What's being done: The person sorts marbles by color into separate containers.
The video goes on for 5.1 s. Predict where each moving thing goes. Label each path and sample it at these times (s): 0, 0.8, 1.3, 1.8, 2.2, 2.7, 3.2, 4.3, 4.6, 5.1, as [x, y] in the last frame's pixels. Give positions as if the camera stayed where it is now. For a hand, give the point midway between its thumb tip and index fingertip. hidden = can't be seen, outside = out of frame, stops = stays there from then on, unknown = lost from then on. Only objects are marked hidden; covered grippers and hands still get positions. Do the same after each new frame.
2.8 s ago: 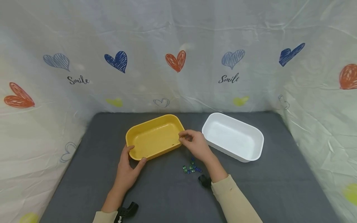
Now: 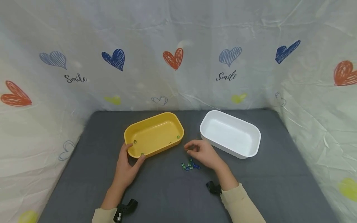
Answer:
green glass marble: [191, 160] [191, 160] [191, 160] [191, 160] [189, 159] [189, 160] [188, 157] [179, 139] [176, 136] [142, 151]
right hand: [185, 150] [188, 158] [188, 159] [188, 159] [187, 158] [186, 159] [185, 157] [177, 139] [176, 135] [176, 136]

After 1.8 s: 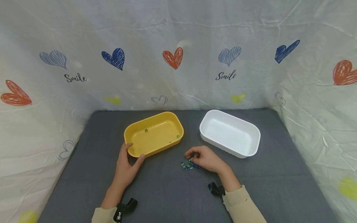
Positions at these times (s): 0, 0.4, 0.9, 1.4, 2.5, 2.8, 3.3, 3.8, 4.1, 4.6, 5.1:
green glass marble: [190, 160] [189, 159] [189, 159] [188, 156] [179, 137] [177, 135] [141, 135] stops
right hand: [187, 158] [187, 158] [186, 159] [185, 156] [177, 138] [176, 135] [175, 136] [176, 136] [175, 136] [177, 138] [179, 144]

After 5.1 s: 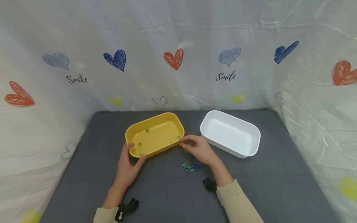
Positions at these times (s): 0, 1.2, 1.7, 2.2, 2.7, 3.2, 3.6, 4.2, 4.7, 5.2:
green glass marble: [183, 164] [183, 164] [183, 164] [182, 161] [181, 155] [180, 149] [177, 142] [176, 136] [175, 135] [138, 150]
right hand: [180, 144] [180, 161] [180, 162] [180, 161] [179, 155] [178, 150] [176, 142] [177, 137] stops

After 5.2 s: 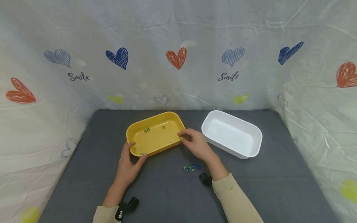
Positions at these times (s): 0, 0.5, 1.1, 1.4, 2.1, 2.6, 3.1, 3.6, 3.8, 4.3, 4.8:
green glass marble: [185, 168] [185, 168] [185, 168] [185, 168] [185, 168] [184, 167] [183, 166] [183, 166] [183, 167] [182, 164] [183, 158]
right hand: [178, 137] [178, 139] [179, 146] [180, 152] [180, 162] [180, 166] [180, 167] [180, 167] [180, 167] [180, 165] [181, 157]

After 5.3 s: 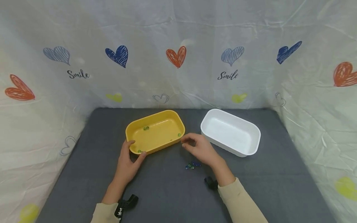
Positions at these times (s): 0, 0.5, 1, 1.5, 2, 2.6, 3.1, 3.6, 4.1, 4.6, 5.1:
green glass marble: [182, 143] [179, 134] [177, 132] [177, 134] [136, 141] stops
right hand: [180, 143] [177, 134] [175, 133] [175, 135] [175, 135] [176, 135] [176, 136] [177, 145] [179, 155] [183, 160] [185, 162]

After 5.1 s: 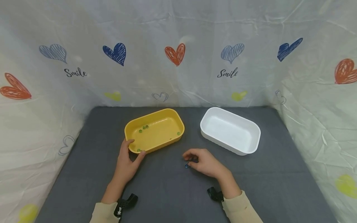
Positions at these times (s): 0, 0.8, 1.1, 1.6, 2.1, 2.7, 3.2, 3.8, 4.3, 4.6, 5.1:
green glass marble: hidden [188, 163] [188, 162] [188, 162] [188, 160] [186, 151] [181, 139] [174, 131] [148, 129] stops
right hand: [185, 161] [185, 162] [185, 162] [184, 161] [184, 159] [185, 149] [181, 137] [177, 131] stops

